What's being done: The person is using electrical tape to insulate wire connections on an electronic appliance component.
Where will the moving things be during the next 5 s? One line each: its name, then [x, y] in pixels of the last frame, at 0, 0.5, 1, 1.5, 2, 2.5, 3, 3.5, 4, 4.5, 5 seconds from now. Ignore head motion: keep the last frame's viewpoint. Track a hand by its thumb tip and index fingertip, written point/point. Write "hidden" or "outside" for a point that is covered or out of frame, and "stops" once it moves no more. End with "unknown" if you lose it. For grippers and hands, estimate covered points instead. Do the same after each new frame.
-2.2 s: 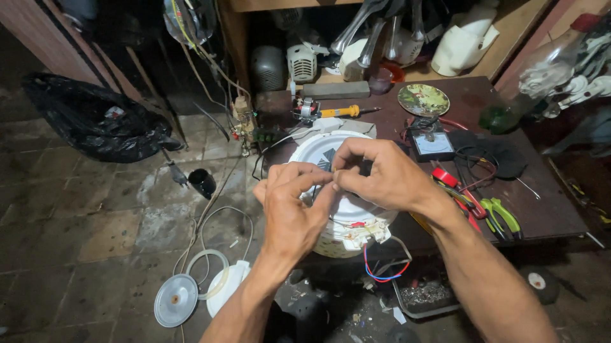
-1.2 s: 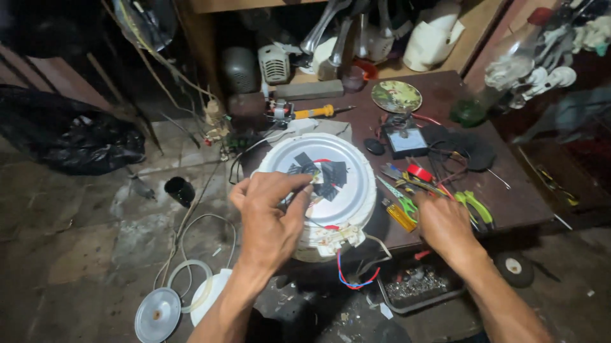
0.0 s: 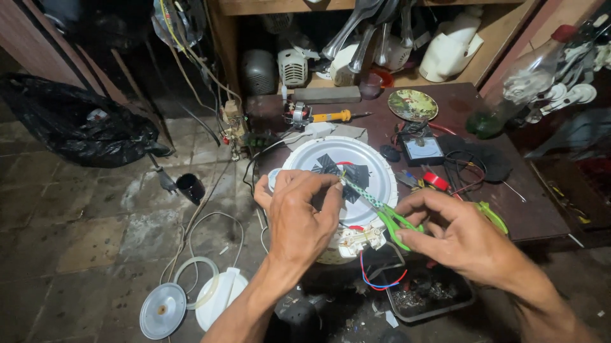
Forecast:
green-handled scissors: [384, 212] [383, 213] [382, 215] [377, 211] [380, 208] [391, 220] [381, 219] [386, 215] [439, 194] [419, 214] [423, 215]
right hand: [400, 238]/[398, 220] [399, 238]/[396, 219] [396, 239]/[396, 218] [391, 235]/[389, 218] [393, 237]/[396, 210] [409, 249]/[402, 228] [397, 246]/[393, 229] [400, 243]/[401, 220] [457, 223]/[454, 208] [431, 213]/[424, 200] [340, 183]/[351, 185]

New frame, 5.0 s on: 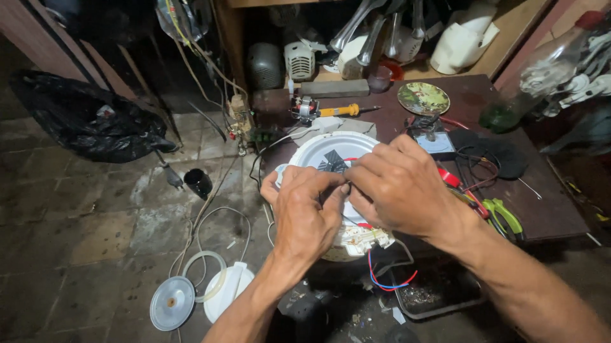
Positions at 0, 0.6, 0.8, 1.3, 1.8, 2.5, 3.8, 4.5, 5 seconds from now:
green-handled scissors: [438, 214] [457, 219] stops
yellow lighter: [422, 222] [422, 222] [422, 222] [422, 222] [422, 222] [442, 195] [396, 219] stops
thin appliance wires: [346, 182] [347, 187] [348, 187] [348, 186] [350, 191] [359, 192] [359, 183] stops
left hand: [344, 188]/[346, 188] [345, 192]/[349, 193] [345, 190]/[349, 191] [348, 194]/[349, 182] [328, 214]/[343, 201] [343, 205]/[360, 188] [344, 191]/[352, 186] stops
right hand: [349, 181]/[361, 183] [415, 121]/[413, 121] [445, 185]/[449, 193] [454, 187]/[448, 177] [451, 225]/[451, 215] [454, 203]/[443, 189] [394, 205]/[375, 191] [396, 205]/[387, 194] [395, 205]/[388, 194]

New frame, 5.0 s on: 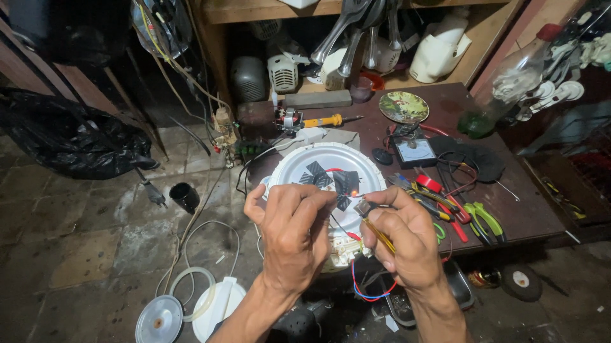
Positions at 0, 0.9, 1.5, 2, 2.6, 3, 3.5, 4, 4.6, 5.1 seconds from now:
yellow lighter: [377, 229] [377, 229] [378, 230] [410, 217] [402, 222] stops
black and yellow pliers: [430, 200] [430, 200] [430, 200] [430, 200] [430, 200] [429, 197] [411, 235] [401, 236] [520, 169] outside
thin appliance wires: [341, 196] [341, 196] [341, 197] [330, 197] [337, 194] [335, 195] [343, 201] [344, 200] [337, 208] [319, 193]
left hand: [324, 205]/[334, 200] [332, 210]/[333, 201] [336, 208]/[333, 203] [326, 199]/[331, 196] [332, 197]/[333, 198] [330, 200]/[330, 204] [339, 206]/[339, 213] [339, 206]/[339, 210] [331, 211]/[335, 215] [316, 195]/[315, 202]
right hand: [376, 214]/[369, 204] [376, 212]/[369, 205] [375, 212]/[369, 204] [402, 219]/[400, 208] [425, 216]/[436, 191] [422, 203]/[432, 221] [402, 254]/[396, 223] [388, 250]/[380, 220] [501, 172]/[495, 184] outside/[411, 327]

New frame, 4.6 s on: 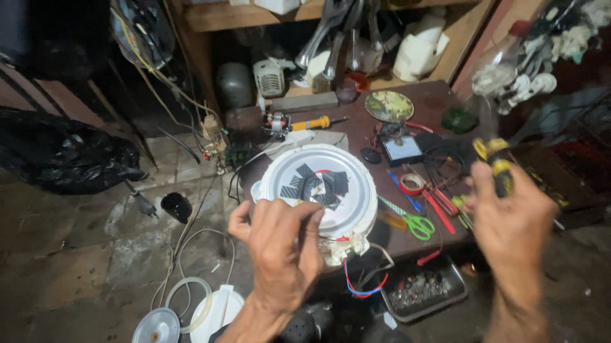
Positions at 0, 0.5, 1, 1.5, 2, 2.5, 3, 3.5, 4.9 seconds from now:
black and yellow pliers: [495, 160] [399, 338] [426, 209] [386, 191] hidden hidden hidden hidden hidden
thin appliance wires: [324, 208] [306, 194] [288, 206] [295, 203] [289, 204] [300, 200] [299, 202] [298, 203] [306, 205]
left hand: [318, 211]/[322, 214] [304, 196]/[303, 203] [280, 213]/[283, 211] [290, 210]/[296, 204] [283, 208]/[288, 206] [294, 207]/[301, 202] [297, 206]/[294, 199] [298, 206]/[289, 189] [307, 208]/[305, 197]
right hand: [480, 164]/[475, 176] outside/[407, 321] [423, 221]/[426, 235] [392, 210]/[388, 203] [329, 214]/[325, 204] [313, 205]/[312, 194] [306, 215]/[306, 203] [307, 219]/[304, 209] [313, 211]/[308, 203]

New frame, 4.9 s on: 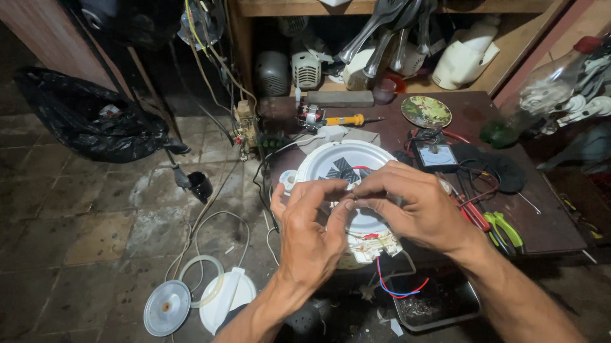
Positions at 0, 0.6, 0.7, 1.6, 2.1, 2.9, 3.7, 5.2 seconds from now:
left hand: [350, 202]/[348, 191] [356, 207]/[343, 194] [360, 208]/[345, 197] [349, 201]/[329, 199] [350, 201]/[328, 212] stops
right hand: [356, 206]/[352, 197] [361, 205]/[370, 194] [363, 203]/[379, 191] [369, 205]/[359, 194] [363, 193]/[365, 213] [360, 193]/[368, 214] [370, 200]/[363, 189] [357, 203]/[366, 204]

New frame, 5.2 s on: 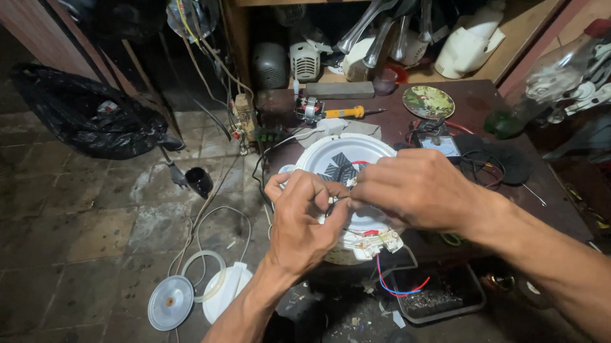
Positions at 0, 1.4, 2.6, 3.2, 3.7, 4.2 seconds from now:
left hand: [349, 199]/[325, 213] [344, 194]/[320, 210] [345, 196]/[325, 217] [347, 198]/[325, 219] [345, 205]/[331, 202] [337, 204]/[336, 206]
right hand: [356, 201]/[365, 202] [367, 200]/[359, 193] [361, 199]/[363, 206] [360, 199]/[368, 202] [359, 197]/[359, 194] [351, 194]/[350, 186]

